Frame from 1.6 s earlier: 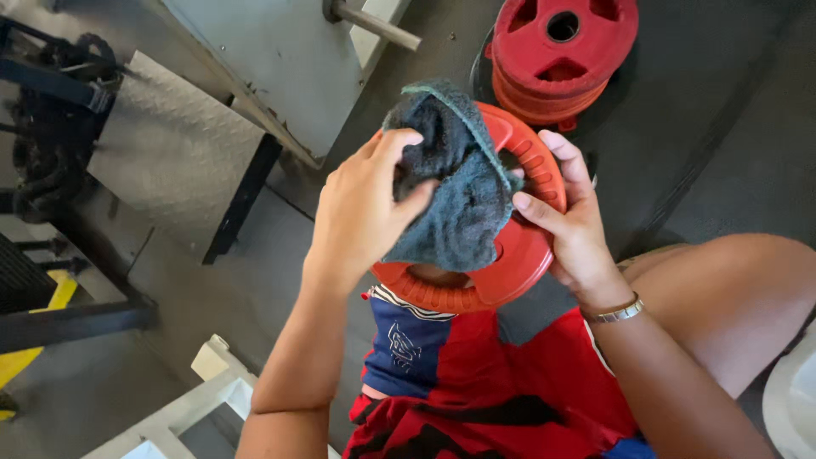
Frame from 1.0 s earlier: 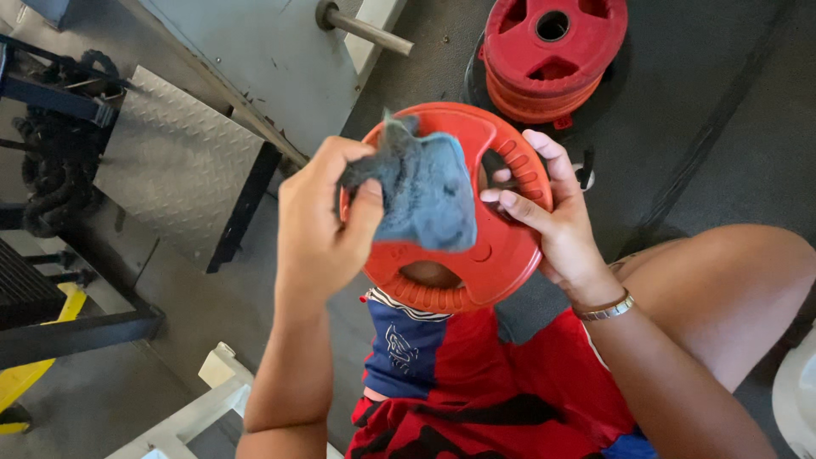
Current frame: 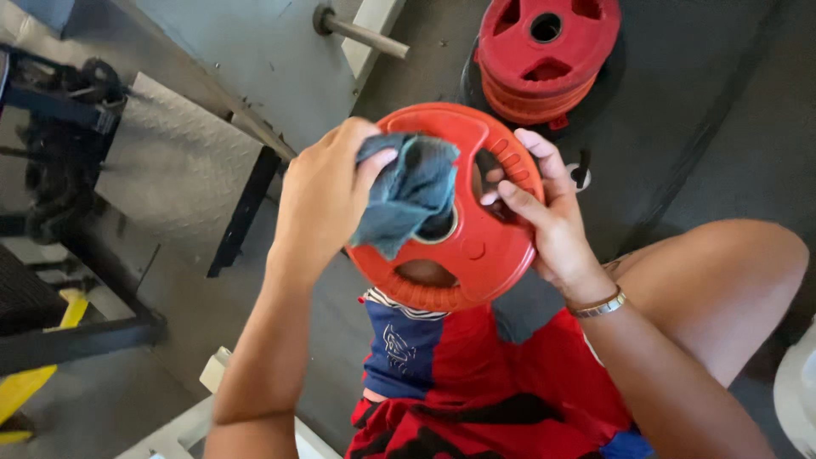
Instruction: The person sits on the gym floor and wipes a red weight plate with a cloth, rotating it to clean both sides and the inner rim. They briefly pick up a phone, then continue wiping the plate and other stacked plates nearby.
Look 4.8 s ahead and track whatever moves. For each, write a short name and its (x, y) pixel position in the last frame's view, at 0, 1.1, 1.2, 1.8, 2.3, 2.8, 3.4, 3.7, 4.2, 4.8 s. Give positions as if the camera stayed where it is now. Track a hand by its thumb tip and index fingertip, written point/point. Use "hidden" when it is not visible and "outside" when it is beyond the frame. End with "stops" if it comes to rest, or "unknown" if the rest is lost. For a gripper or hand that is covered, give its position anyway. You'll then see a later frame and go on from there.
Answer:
blue-gray cleaning cloth: (405, 189) (492, 287) (484, 260) (487, 157) (505, 159) (395, 156) (375, 176) (362, 197) (366, 258) (261, 253)
left hand: (392, 160)/(378, 156) (465, 259)/(484, 236) (465, 201)/(466, 173) (507, 158)/(479, 101) (527, 159)/(497, 115) (392, 141)/(370, 153) (367, 170)/(372, 197) (359, 193)/(363, 201) (352, 273)/(362, 266) (257, 269)/(244, 215)
right hand: (506, 195)/(519, 143) (522, 181)/(520, 144) (525, 179)/(520, 143) (552, 169)/(502, 151) (542, 182)/(514, 175) (523, 181)/(512, 143) (528, 181)/(513, 143) (526, 181)/(508, 145) (530, 183)/(509, 153) (527, 187)/(517, 156)

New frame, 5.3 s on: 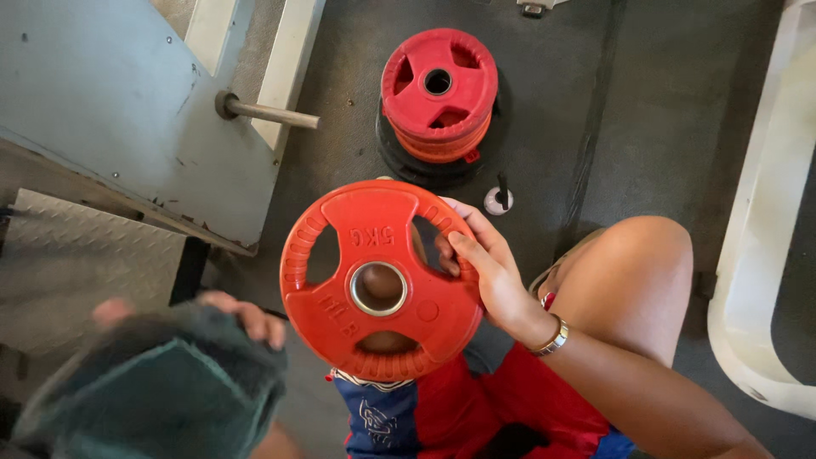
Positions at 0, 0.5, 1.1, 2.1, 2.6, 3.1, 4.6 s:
blue-gray cleaning cloth: (159, 386) (387, 288) (418, 268) (429, 214) (468, 235) (464, 257) (371, 380)
left hand: (206, 383)/(242, 299) (404, 303)/(348, 245) (421, 276)/(408, 215) (437, 201)/(425, 194) (478, 236)/(468, 229) (477, 262)/(467, 251) (406, 435)/(391, 430)
right hand: (455, 242)/(438, 215) (460, 240)/(441, 212) (496, 236)/(444, 214) (486, 223)/(454, 229) (495, 224)/(469, 243) (507, 204)/(466, 265) (480, 224)/(463, 265)

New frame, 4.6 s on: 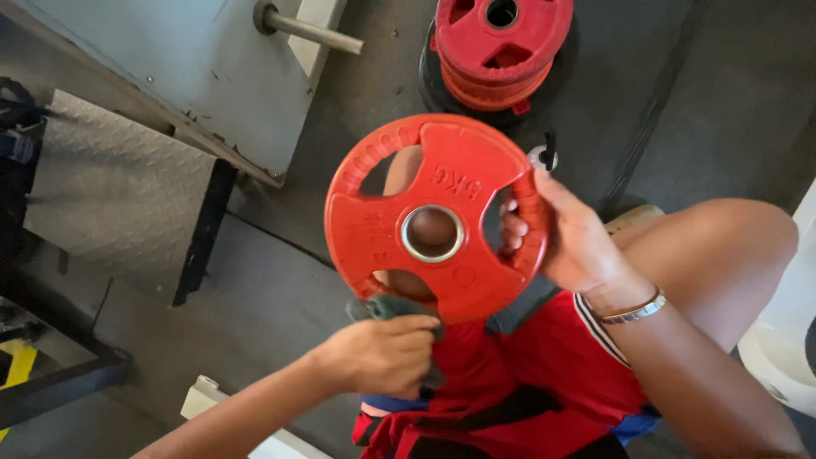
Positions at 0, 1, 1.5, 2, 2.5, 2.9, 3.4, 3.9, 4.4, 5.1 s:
red 5 kg weight plate: (435, 224) (458, 226) (448, 224) (458, 189) (463, 182) (462, 179) (453, 179) (446, 173) (453, 180) (456, 180)
blue-gray cleaning cloth: (398, 321) (403, 189) (478, 174) (511, 134) (517, 119) (409, 122) (368, 168) (360, 159) (376, 230) (409, 267)
left hand: (428, 378)/(413, 371) (405, 157)/(384, 149) (530, 131)/(521, 128) (593, 77)/(543, 91) (572, 62)/(523, 90) (406, 84)/(412, 117) (361, 146)/(366, 151) (357, 143)/(373, 153) (358, 242)/(364, 230) (413, 280)/(389, 250)
right hand: (541, 176)/(514, 219) (565, 174)/(533, 217) (556, 169)/(523, 209) (559, 160)/(555, 199) (549, 160)/(561, 186) (563, 151)/(554, 180) (556, 156)/(543, 181) (548, 156)/(536, 179) (555, 171)/(541, 197) (546, 178)/(543, 203)

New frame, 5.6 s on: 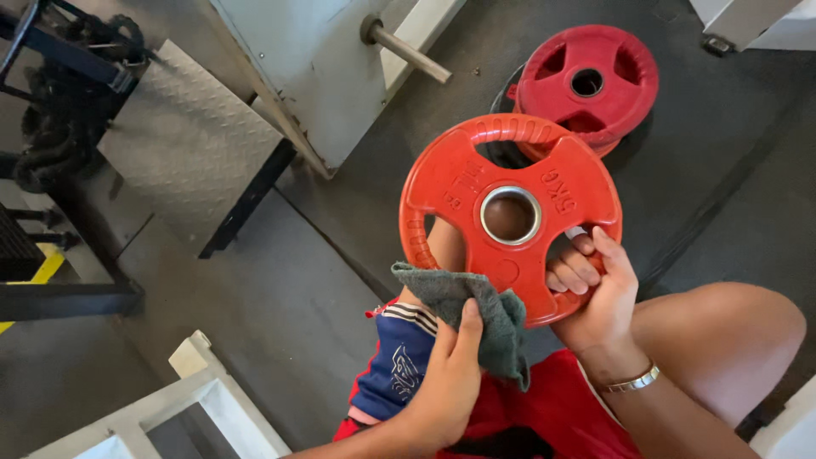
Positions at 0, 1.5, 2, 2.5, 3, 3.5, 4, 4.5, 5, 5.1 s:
red 5 kg weight plate: (510, 218) (495, 217) (494, 225) (492, 226) (492, 223) (494, 220) (495, 222) (495, 226) (491, 232) (490, 234)
blue-gray cleaning cloth: (469, 312) (432, 286) (432, 291) (429, 295) (365, 214) (442, 203) (398, 125) (522, 155) (488, 159) (487, 158)
left hand: (467, 315)/(464, 293) (432, 345)/(442, 278) (448, 288)/(440, 284) (443, 295)/(442, 291) (384, 232)/(378, 234) (390, 182)/(424, 172) (365, 169)/(367, 158) (535, 142)/(520, 114) (510, 169)/(508, 164) (505, 169)/(514, 162)
right hand: (596, 239)/(590, 262) (579, 237)/(574, 253) (581, 241)/(577, 261) (581, 241)/(575, 260) (576, 237)/(571, 255) (576, 235)/(572, 252) (579, 238)/(576, 255) (575, 241)/(578, 264) (570, 246)/(582, 273) (568, 248)/(581, 274)

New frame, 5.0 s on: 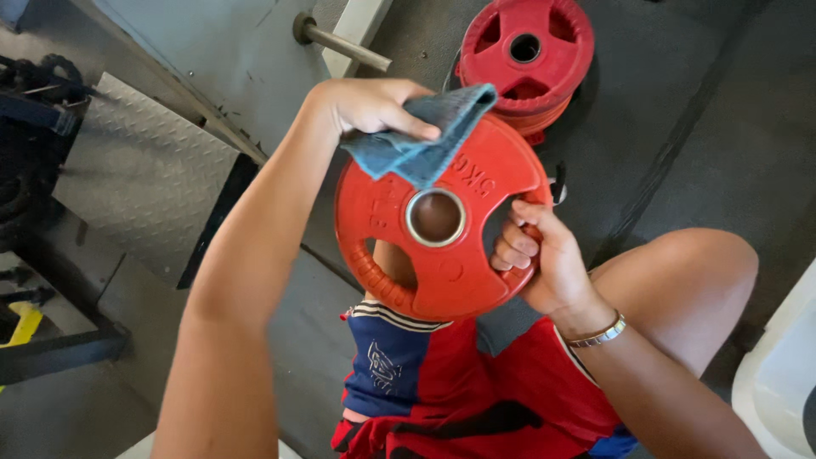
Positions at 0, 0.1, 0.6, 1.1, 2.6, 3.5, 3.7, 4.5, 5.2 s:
red 5 kg weight plate: (439, 213) (439, 215) (441, 213) (438, 214) (420, 212) (428, 216) (438, 212) (446, 212) (424, 211)
blue-gray cleaning cloth: (421, 140) (419, 140) (443, 126) (309, 142) (522, 238) (497, 248) (415, 225) (385, 179) (520, 251)
left hand: (442, 147)/(444, 142) (435, 147)/(449, 140) (450, 136)/(441, 101) (273, 132)/(307, 77) (573, 302)/(511, 217) (480, 261)/(485, 247) (348, 224)/(385, 186) (418, 216)/(392, 155) (540, 315)/(552, 276)
right hand: (517, 213)/(532, 237) (515, 216)/(531, 239) (521, 211)/(523, 229) (517, 212)/(515, 231) (582, 206)/(513, 205) (592, 213)/(505, 199) (600, 201)/(509, 178) (528, 233)/(516, 176) (612, 202)/(521, 199)

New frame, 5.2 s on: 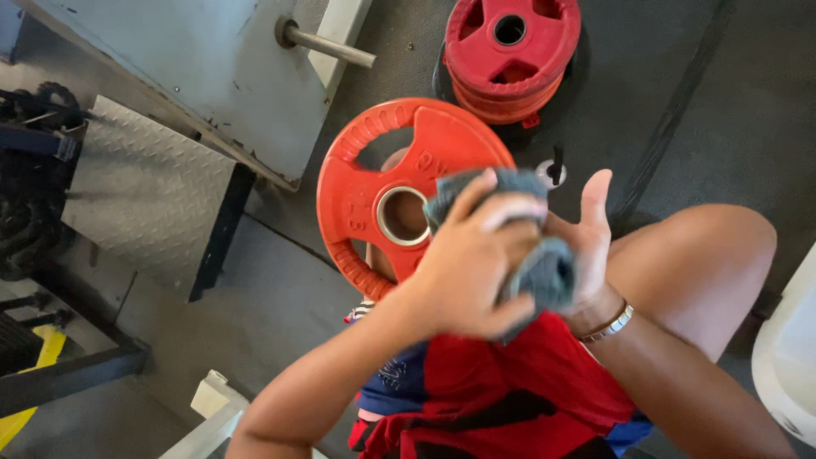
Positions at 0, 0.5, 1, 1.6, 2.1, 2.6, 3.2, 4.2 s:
blue-gray cleaning cloth: (510, 242) (485, 272) (502, 222) (519, 168) (456, 101) (366, 112) (323, 258) (392, 347)
left hand: (534, 305)/(545, 264) (499, 340)/(504, 296) (510, 281)/(517, 231) (511, 198)/(503, 153) (461, 128)/(429, 118) (366, 154)/(348, 138) (319, 263)/(329, 287) (391, 334)/(365, 349)
right hand: (604, 183)/(509, 188) (584, 173)/(479, 178) (583, 173)/(494, 188) (566, 169)/(476, 171) (535, 179)/(483, 190) (521, 193)/(486, 179) (521, 210)/(508, 179) (524, 216)/(505, 185)

